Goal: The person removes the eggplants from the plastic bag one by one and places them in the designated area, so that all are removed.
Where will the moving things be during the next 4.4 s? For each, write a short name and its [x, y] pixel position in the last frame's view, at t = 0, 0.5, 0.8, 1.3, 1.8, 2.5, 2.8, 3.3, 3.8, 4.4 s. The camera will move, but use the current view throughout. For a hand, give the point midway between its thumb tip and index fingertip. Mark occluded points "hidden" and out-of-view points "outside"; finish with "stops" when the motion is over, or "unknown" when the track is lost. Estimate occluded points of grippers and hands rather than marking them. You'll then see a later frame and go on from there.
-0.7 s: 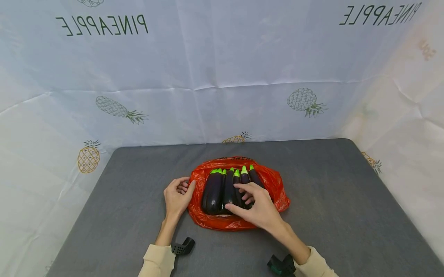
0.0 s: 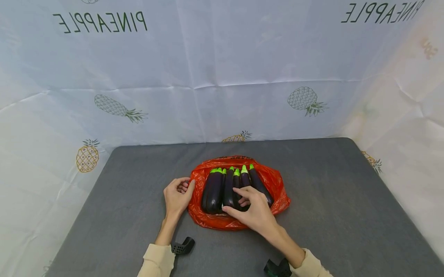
dark purple eggplant: [230, 191] [231, 189] [231, 186] [236, 181] [247, 175] [271, 165] [280, 167] [288, 171] stops
right hand: [228, 202] [231, 200] [233, 198] [239, 195] [251, 189] [276, 181] [284, 182] [294, 184] stops

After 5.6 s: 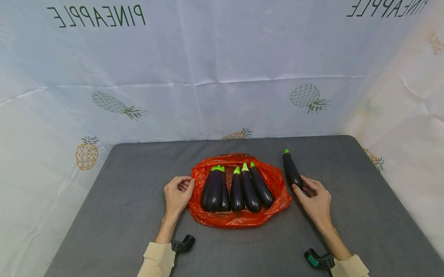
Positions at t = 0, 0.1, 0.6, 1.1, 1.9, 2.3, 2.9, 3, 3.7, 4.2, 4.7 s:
right hand: [299, 182] [299, 182] [303, 180] [292, 179] [258, 192] [247, 195] [227, 196] [224, 196] [216, 195] [215, 193] [212, 192]

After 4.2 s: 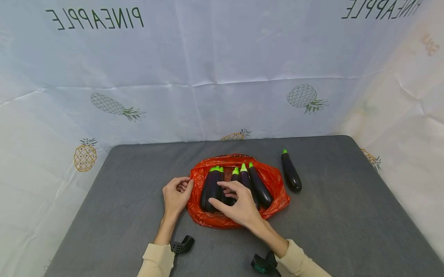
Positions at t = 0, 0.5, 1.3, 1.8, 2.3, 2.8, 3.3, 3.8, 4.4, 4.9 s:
dark purple eggplant: [214, 190] [214, 190] [211, 187] [211, 185] [212, 184] [214, 184] [221, 180] [230, 174] [239, 167] [252, 165]
right hand: [214, 193] [210, 193] [208, 196] [208, 195] [211, 195] [214, 193] [221, 190] [230, 184] [241, 177] [254, 174]

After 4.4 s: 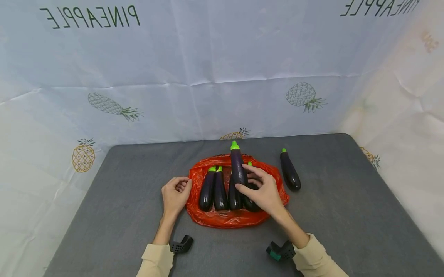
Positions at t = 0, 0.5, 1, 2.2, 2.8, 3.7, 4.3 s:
dark purple eggplant: [238, 167] [251, 164] [265, 161] [294, 158] [304, 162] [302, 166] [300, 167]
right hand: [240, 177] [253, 173] [268, 170] [299, 166] [309, 167] [307, 170] [306, 170]

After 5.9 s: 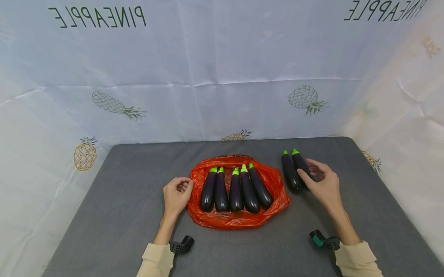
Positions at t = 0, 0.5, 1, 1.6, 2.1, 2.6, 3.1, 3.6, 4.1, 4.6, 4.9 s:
dark purple eggplant: [260, 188] [260, 188] [260, 188] [260, 188] [260, 188] [260, 188] [260, 186] [260, 186] [259, 180] [263, 176] [265, 174]
right hand: [305, 167] [295, 168] [281, 174] [272, 179] [265, 184] [261, 189] [260, 190] [261, 190] [262, 186] [265, 182] [268, 180]

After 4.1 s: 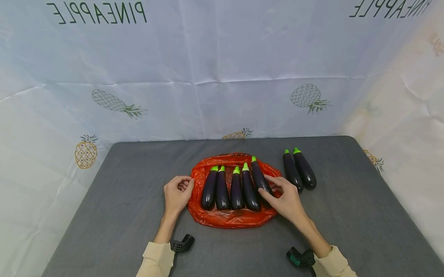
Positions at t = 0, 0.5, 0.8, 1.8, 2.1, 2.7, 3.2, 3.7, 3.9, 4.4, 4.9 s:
dark purple eggplant: [261, 179] [264, 175] [267, 173] [281, 167] [285, 166] [296, 161] [310, 159] [317, 159] [317, 160] [317, 162] [315, 164]
right hand: [263, 185] [267, 182] [269, 180] [286, 174] [290, 173] [302, 168] [315, 165] [324, 164] stops

